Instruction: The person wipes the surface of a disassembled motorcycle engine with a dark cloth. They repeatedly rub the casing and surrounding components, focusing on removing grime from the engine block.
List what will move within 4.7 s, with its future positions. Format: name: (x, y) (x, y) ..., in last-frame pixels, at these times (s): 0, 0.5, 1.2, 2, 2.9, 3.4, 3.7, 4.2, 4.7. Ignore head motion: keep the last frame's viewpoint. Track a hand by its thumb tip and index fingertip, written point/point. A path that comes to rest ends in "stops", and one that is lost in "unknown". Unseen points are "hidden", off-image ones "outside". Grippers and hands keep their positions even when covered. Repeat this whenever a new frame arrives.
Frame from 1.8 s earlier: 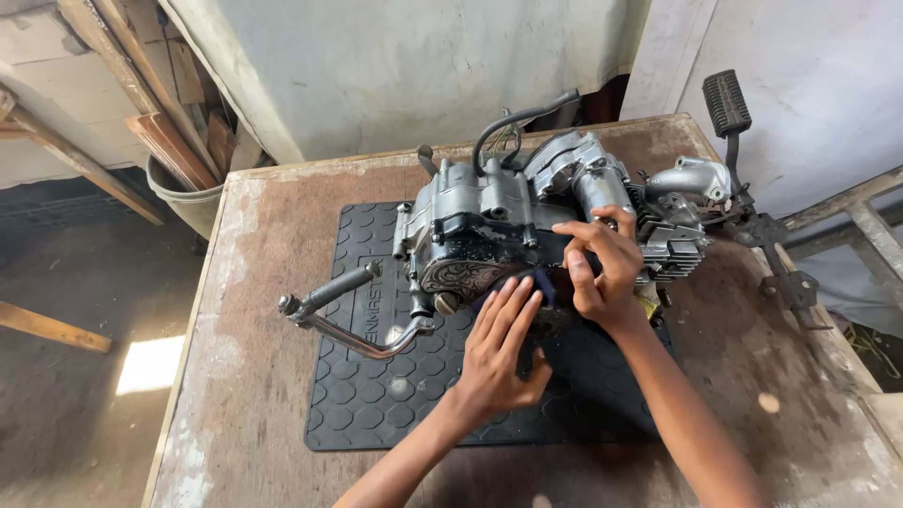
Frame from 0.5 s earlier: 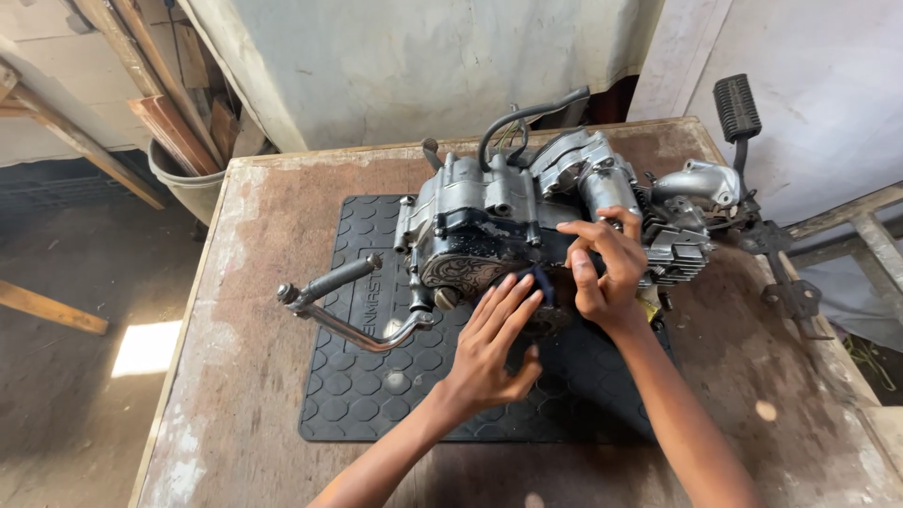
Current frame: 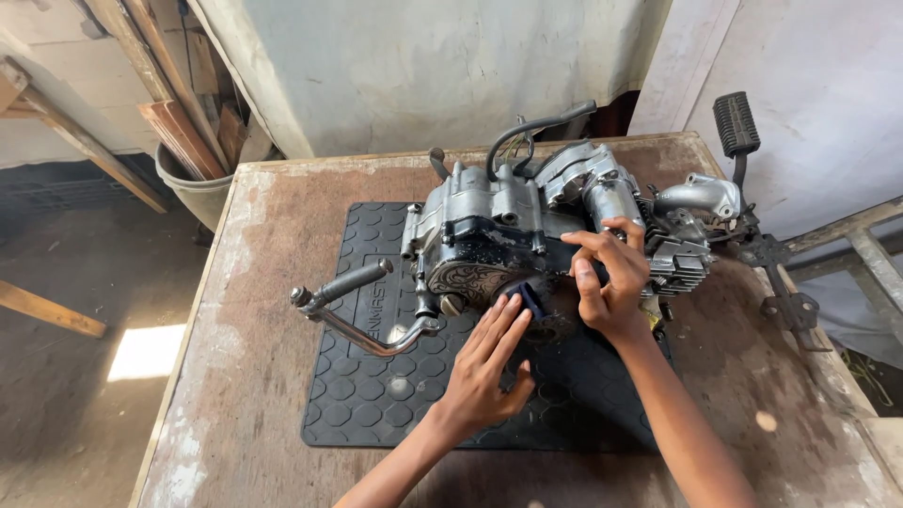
dark blue cloth: (523, 296) (534, 285) (532, 295) (551, 296) (556, 288) (537, 282) (532, 288) (527, 280) (526, 276)
left hand: (527, 358)/(534, 309) (532, 350)/(540, 299) (556, 377)/(558, 310) (552, 362)/(548, 289) (563, 347)/(564, 283) (565, 340)/(573, 279) (560, 358)/(568, 302) (562, 354)/(571, 296) (554, 341)/(578, 291)

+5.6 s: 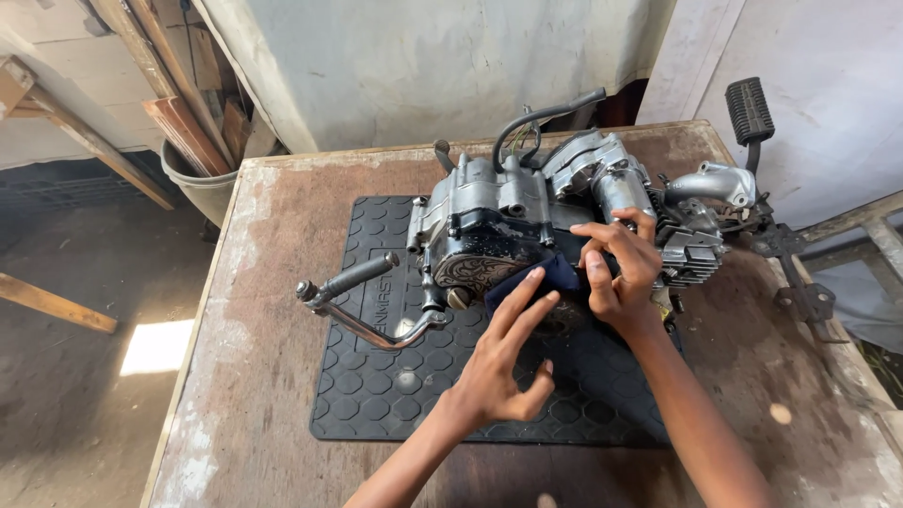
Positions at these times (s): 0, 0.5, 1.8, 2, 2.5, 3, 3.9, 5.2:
dark blue cloth: (538, 278) (534, 274) (534, 279) (539, 276) (537, 278) (545, 277) (539, 288) (560, 273)
left hand: (545, 364)/(558, 291) (556, 341)/(573, 273) (555, 341)/(564, 288) (550, 333)/(564, 283) (552, 341)/(560, 288) (563, 335)/(572, 280) (540, 341)/(532, 289) (560, 321)/(548, 262)

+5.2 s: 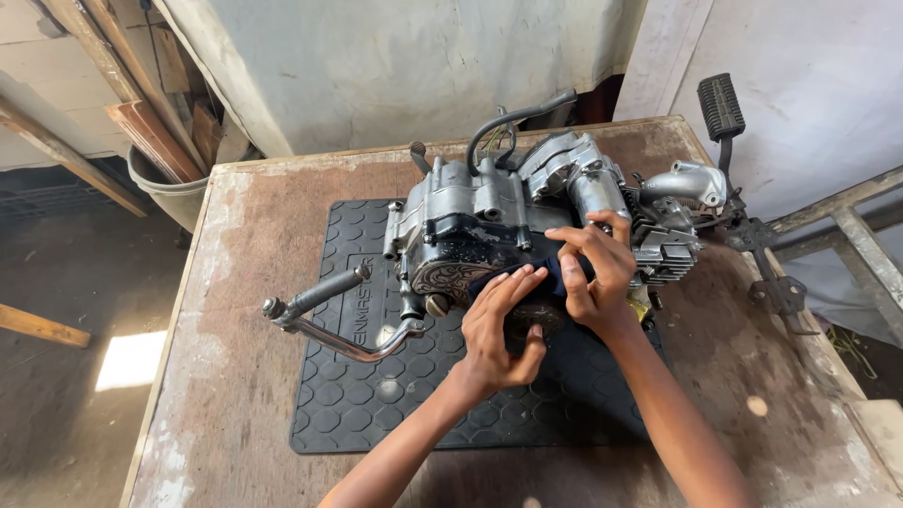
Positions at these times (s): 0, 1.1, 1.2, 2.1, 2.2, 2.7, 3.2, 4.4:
dark blue cloth: (536, 277) (523, 286) (532, 280) (533, 284) (521, 282) (526, 281) (519, 284) (540, 276)
left hand: (538, 325)/(523, 266) (519, 359)/(507, 284) (517, 338)/(522, 271) (519, 341)/(526, 275) (517, 349)/(510, 285) (519, 339)/(514, 275) (512, 335)/(500, 279) (545, 333)/(537, 262)

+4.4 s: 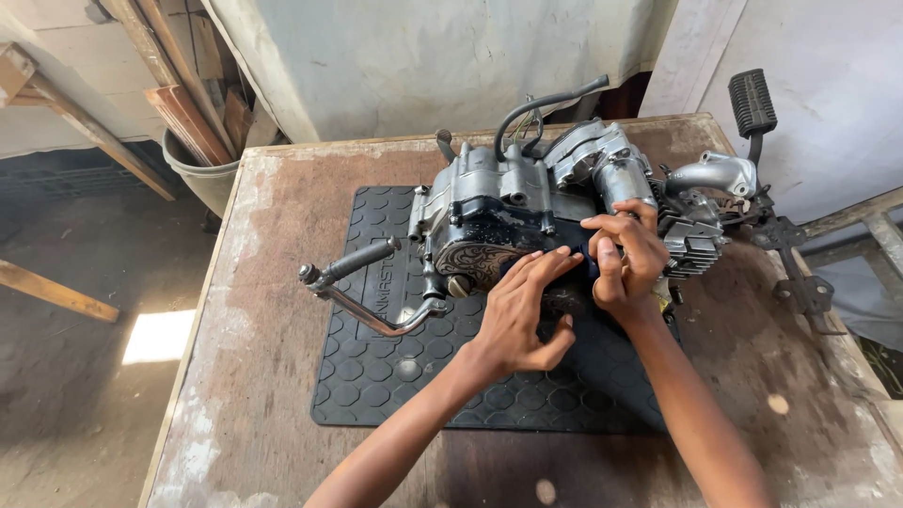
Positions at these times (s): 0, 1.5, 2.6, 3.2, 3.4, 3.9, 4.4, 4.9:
dark blue cloth: (567, 261) (547, 269) (563, 255) (568, 257) (561, 264) (564, 257) (565, 255) (546, 266)
left hand: (569, 318)/(566, 247) (544, 348)/(551, 278) (557, 325)/(569, 260) (550, 321)/(571, 264) (553, 334)/(567, 272) (549, 323)/(568, 262) (551, 316)/(570, 264) (544, 335)/(554, 276)

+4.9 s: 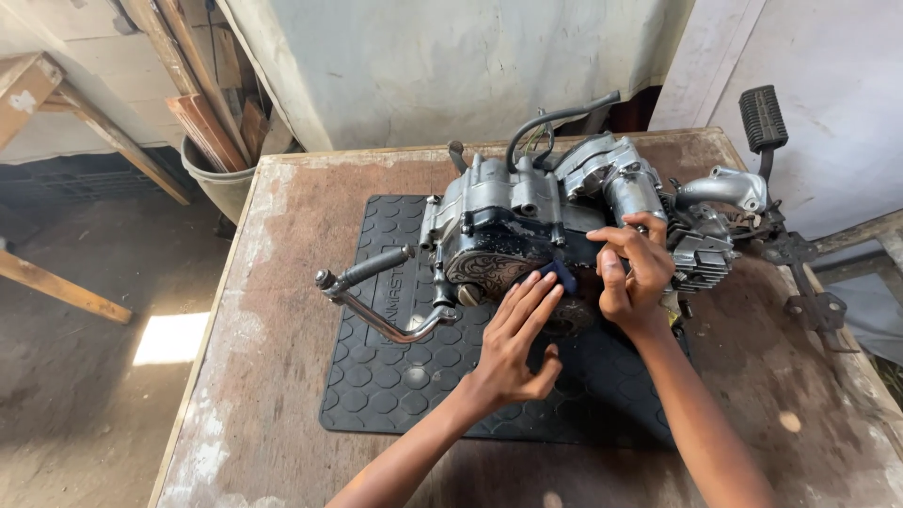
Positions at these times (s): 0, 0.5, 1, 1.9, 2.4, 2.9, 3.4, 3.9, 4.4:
dark blue cloth: (559, 275) (567, 273) (570, 268) (537, 288) (549, 282) (569, 273) (576, 264) (536, 279) (543, 277)
left hand: (555, 343)/(567, 285) (565, 345)/(577, 286) (564, 339)/(580, 277) (548, 352)/(540, 299) (549, 348)/(527, 286) (559, 336)/(560, 271) (566, 321)/(575, 265) (555, 348)/(535, 289) (555, 350)/(546, 290)

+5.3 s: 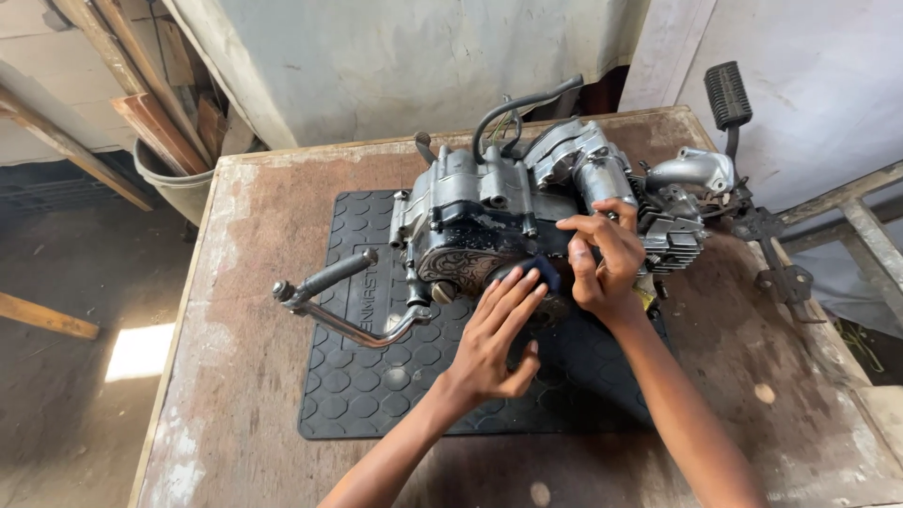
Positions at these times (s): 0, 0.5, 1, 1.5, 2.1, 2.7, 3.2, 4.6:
dark blue cloth: (539, 272) (528, 271) (533, 258) (537, 266) (541, 264) (521, 267) (529, 268) (490, 296)
left hand: (537, 341)/(548, 285) (545, 332)/(560, 278) (555, 320)/(571, 267) (541, 337)/(563, 281) (538, 333)/(554, 275) (512, 324)/(527, 278) (526, 326)/(534, 278) (418, 219)/(420, 185)
right hand: (576, 240)/(554, 222) (568, 245)/(555, 222) (574, 241)/(555, 220) (569, 242)/(551, 223) (568, 240)/(548, 221) (569, 239)/(548, 224) (567, 241)/(547, 225) (510, 310)/(499, 292)

